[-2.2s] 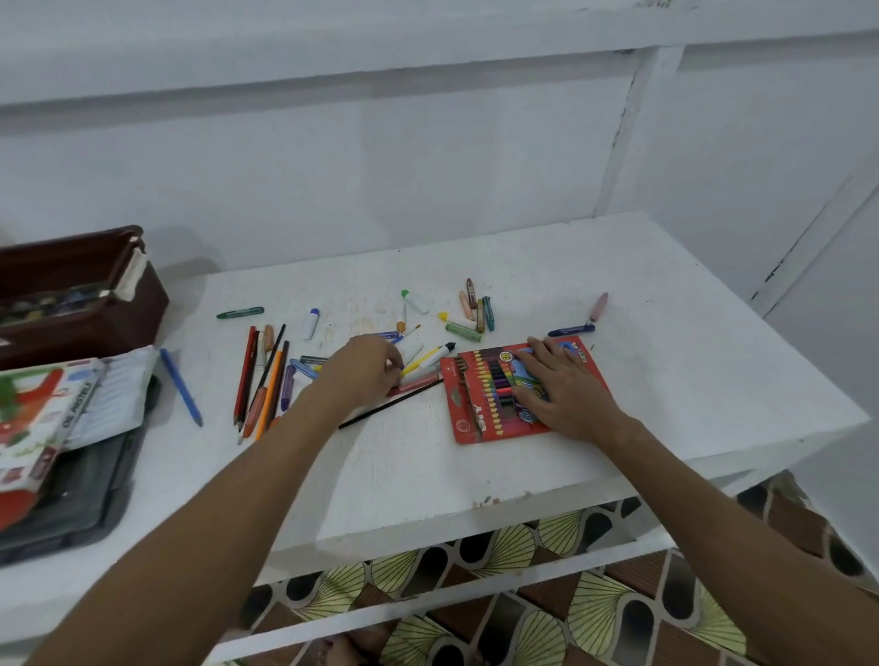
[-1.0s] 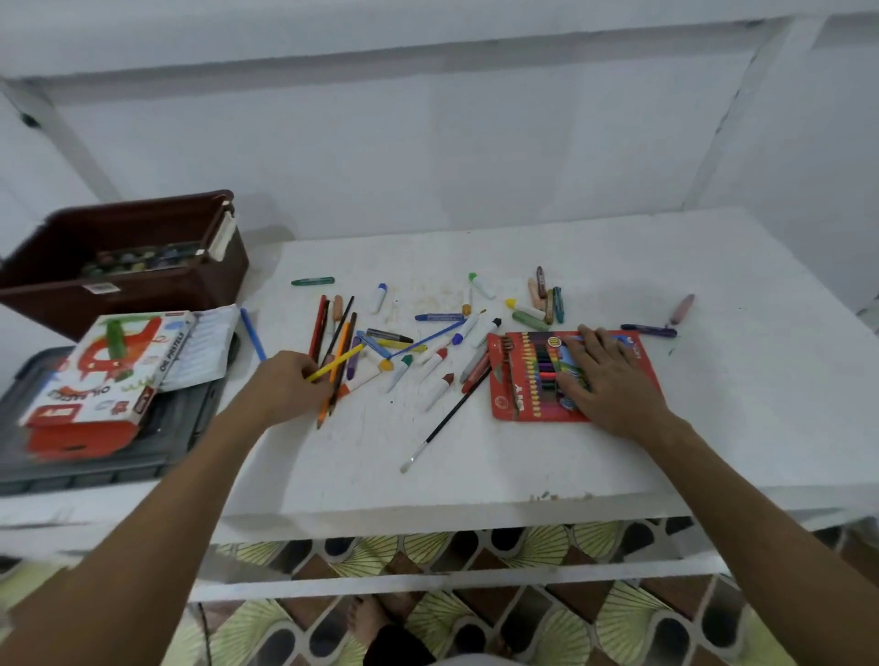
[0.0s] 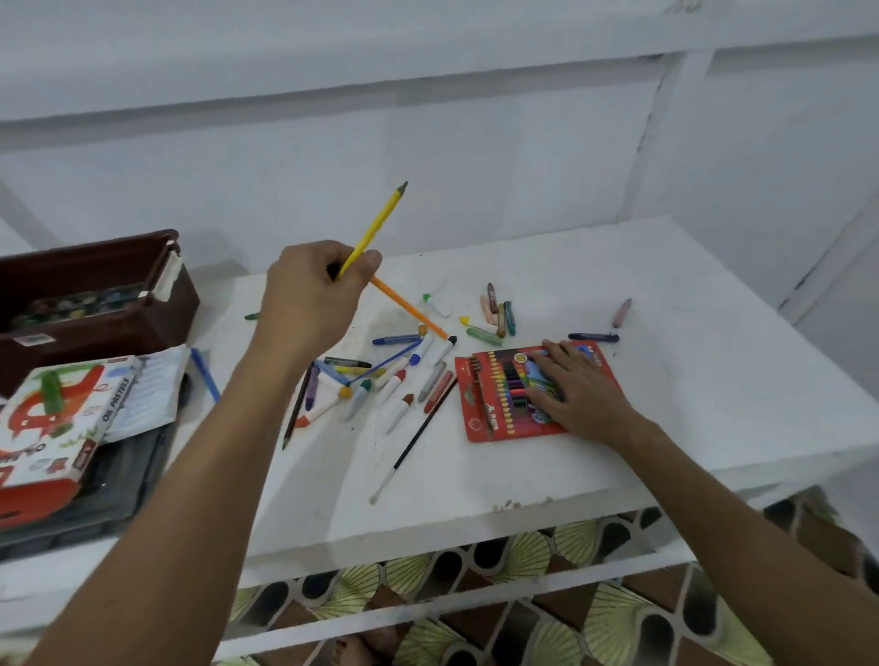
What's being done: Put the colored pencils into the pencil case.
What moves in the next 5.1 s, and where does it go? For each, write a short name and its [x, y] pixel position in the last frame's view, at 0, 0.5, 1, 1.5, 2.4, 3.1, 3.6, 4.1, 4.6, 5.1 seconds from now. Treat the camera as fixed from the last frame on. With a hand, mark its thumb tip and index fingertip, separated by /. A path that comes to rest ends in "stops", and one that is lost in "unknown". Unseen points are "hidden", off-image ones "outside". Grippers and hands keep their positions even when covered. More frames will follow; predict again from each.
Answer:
red colored pencil box: [538, 391] [564, 396] [564, 397] [565, 398] [566, 397] [565, 398] [566, 397] [565, 398] [537, 397] [489, 395]
yellow colored pencil: [368, 236] [387, 385] [491, 392] [447, 357] [476, 414] [510, 421] [510, 425] hidden hidden hidden
orange colored pencil: [398, 299] [454, 399] [504, 410] [505, 413] [505, 413] hidden hidden hidden hidden hidden
left hand: [373, 246]/[364, 279] [408, 371]/[410, 391] [499, 399]/[491, 404] [452, 344]/[447, 372] [464, 400]/[469, 399] [507, 414]/[506, 413] [506, 420]/[505, 415] [507, 418]/[509, 413] [422, 386]/[418, 377] [265, 391]/[259, 414]
right hand: [526, 388]/[534, 347] [557, 389]/[562, 352] [556, 389]/[563, 352] [557, 390]/[563, 352] [556, 390]/[563, 351] [557, 390]/[564, 352] [556, 391]/[563, 352] [553, 392]/[559, 352] [525, 392]/[533, 351] [473, 390]/[483, 348]

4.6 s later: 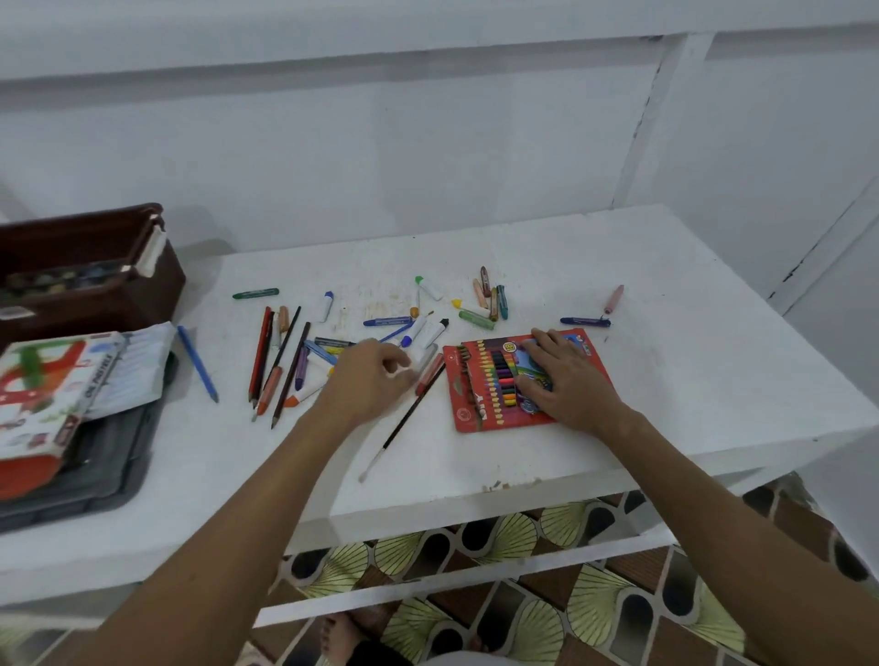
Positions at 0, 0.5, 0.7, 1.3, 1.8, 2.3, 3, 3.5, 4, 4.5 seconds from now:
red colored pencil box: [527, 380] [480, 377] [475, 377] [477, 376] [480, 377] [482, 377] stops
red and black pencil pair: [261, 356] [259, 356] [258, 357] [229, 356] [352, 389] [366, 388] [386, 385] [413, 385] [421, 390] hidden
left hand: [412, 367]/[409, 358] [252, 370]/[246, 393] [260, 371]/[254, 390] [217, 379]/[217, 380] [318, 393]/[328, 379] [334, 390]/[347, 376] [368, 384]/[382, 372] [386, 394]/[408, 373] [423, 392]/[418, 382] [431, 403]/[425, 366]
right hand: [515, 375]/[524, 335] [464, 372]/[475, 330] [460, 372]/[471, 331] [462, 372]/[472, 330] [472, 368]/[474, 333] [472, 367]/[473, 333] [472, 368]/[475, 334] [477, 369]/[480, 336] stops

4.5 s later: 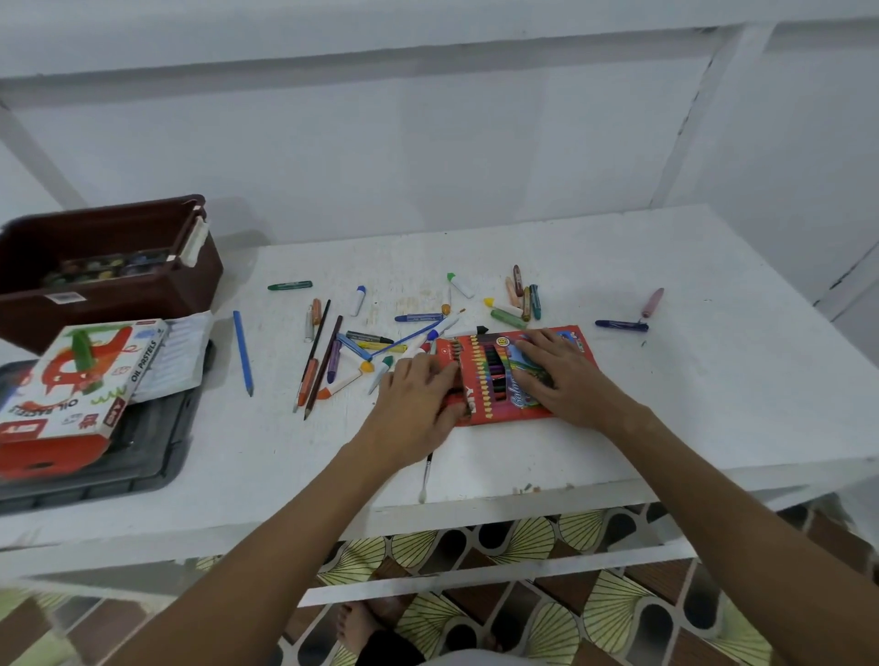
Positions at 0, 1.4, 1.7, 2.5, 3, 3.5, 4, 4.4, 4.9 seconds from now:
blue colored pencil: [243, 353] [243, 353] [243, 353] [243, 353] [243, 353] [245, 342] [316, 335] [315, 351] [382, 328]
brown colored pencil: [323, 367] [323, 367] [323, 367] [320, 357] [319, 356] [316, 371] [317, 350] [316, 362] [387, 339]
left hand: [462, 402]/[457, 365] [476, 394]/[481, 359] [477, 395]/[480, 387] [324, 404]/[311, 394] [311, 370]/[303, 377] [253, 365]/[242, 362] [332, 356]/[306, 368] [307, 392]/[300, 390] [349, 359]/[348, 369]

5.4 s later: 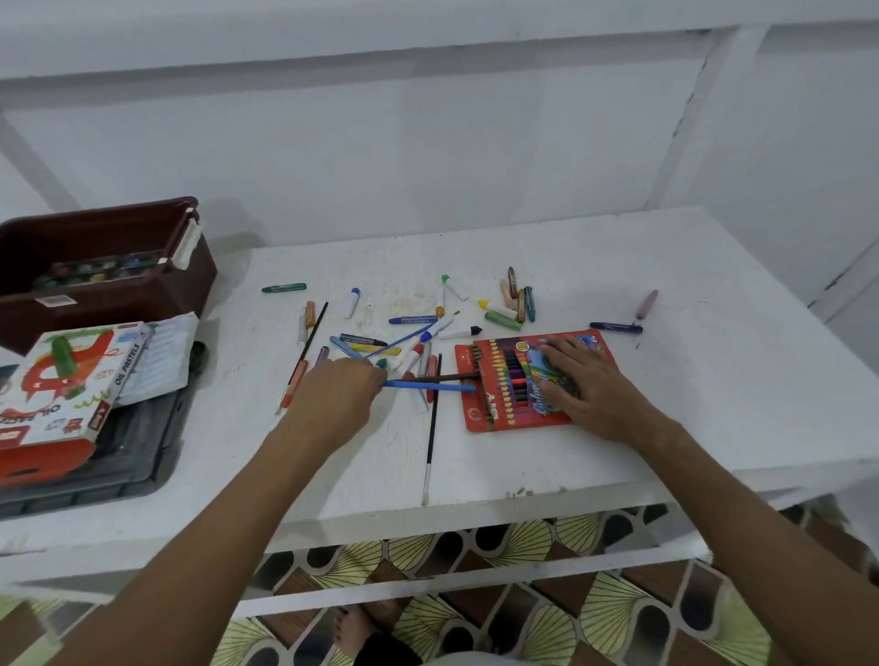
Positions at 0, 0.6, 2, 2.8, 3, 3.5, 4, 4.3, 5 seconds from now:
red colored pencil box: [541, 380] [546, 381] [551, 381] [554, 378] [555, 377] [572, 382] [590, 384] stops
blue colored pencil: [422, 386] [431, 385] [475, 379] [495, 385] [498, 387] [510, 391] [530, 395] [531, 396] hidden
brown colored pencil: [433, 379] [436, 377] [474, 369] [477, 372] hidden hidden hidden hidden hidden
left hand: [375, 381]/[380, 380] [388, 376]/[390, 377] [429, 384]/[463, 363] [495, 392]/[489, 358] [502, 403]/[494, 357] [502, 404]/[504, 373] [531, 403]/[525, 354] [540, 412]/[518, 361] [547, 417]/[527, 364]
right hand: [537, 382]/[541, 343] [497, 386]/[509, 384] [548, 360]/[567, 328] [554, 375]/[562, 337] [558, 377]/[555, 338] [568, 380]/[566, 342] [578, 384]/[577, 345] [579, 386]/[578, 345] [580, 388]/[586, 340]

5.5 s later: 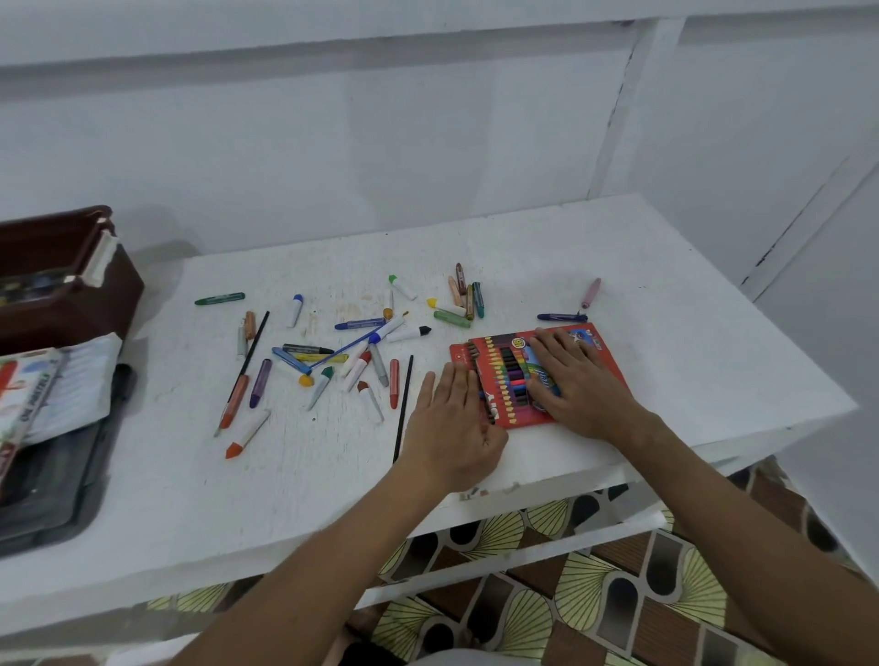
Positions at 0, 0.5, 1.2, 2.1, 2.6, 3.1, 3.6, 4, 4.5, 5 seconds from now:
red colored pencil box: [538, 376] [540, 376] [540, 376] [528, 385] [518, 393] [359, 325] outside outside outside outside
left hand: [498, 417]/[474, 364] [501, 412]/[481, 359] [494, 411]/[467, 357] [477, 400]/[461, 390] [483, 385]/[464, 367] [308, 314]/[297, 295] outside outside outside outside
right hand: [529, 380]/[533, 333] [529, 381]/[534, 333] [528, 381]/[533, 333] [510, 375]/[536, 333] [527, 362]/[541, 364] [382, 322]/[388, 290] outside outside [7, 275]/outside [36, 280]/[33, 262]

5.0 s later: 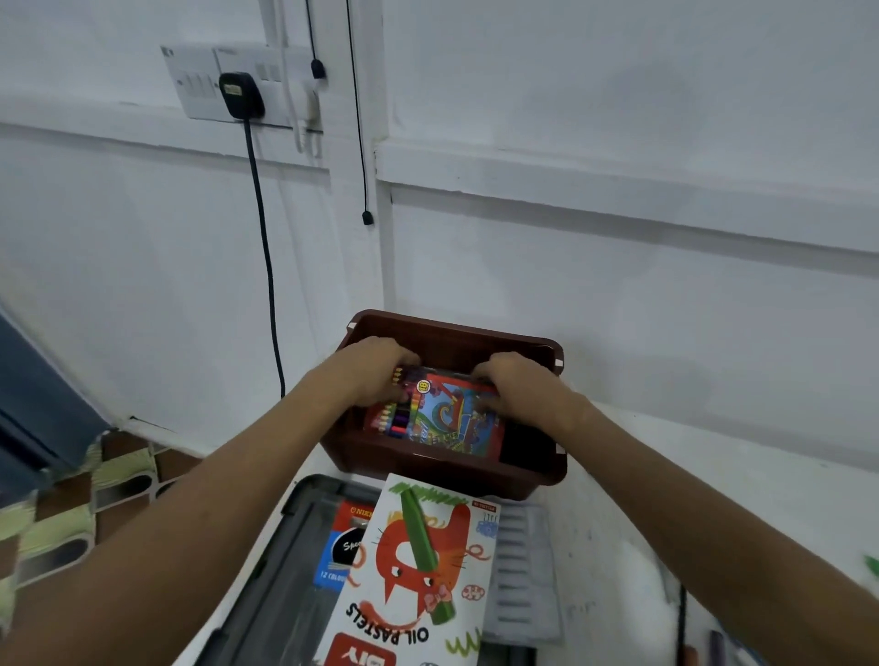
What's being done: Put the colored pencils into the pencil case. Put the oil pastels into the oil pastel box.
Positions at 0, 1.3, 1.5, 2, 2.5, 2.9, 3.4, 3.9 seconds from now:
white plastic pastel tray: [519, 571] [519, 571] [503, 570] [538, 585] [780, 634] outside outside outside
oil pastels box: [409, 584] [416, 595] [386, 599] [376, 602] [373, 621] [373, 621] hidden hidden
left hand: [409, 393]/[421, 358] [409, 633]/[361, 595] [365, 643]/[330, 655] [419, 605]/[387, 563] [716, 638]/[720, 654] outside outside outside
right hand: [475, 399]/[470, 374] [504, 660]/[490, 605] [538, 600]/[549, 547] [614, 599]/[600, 584] outside outside outside outside

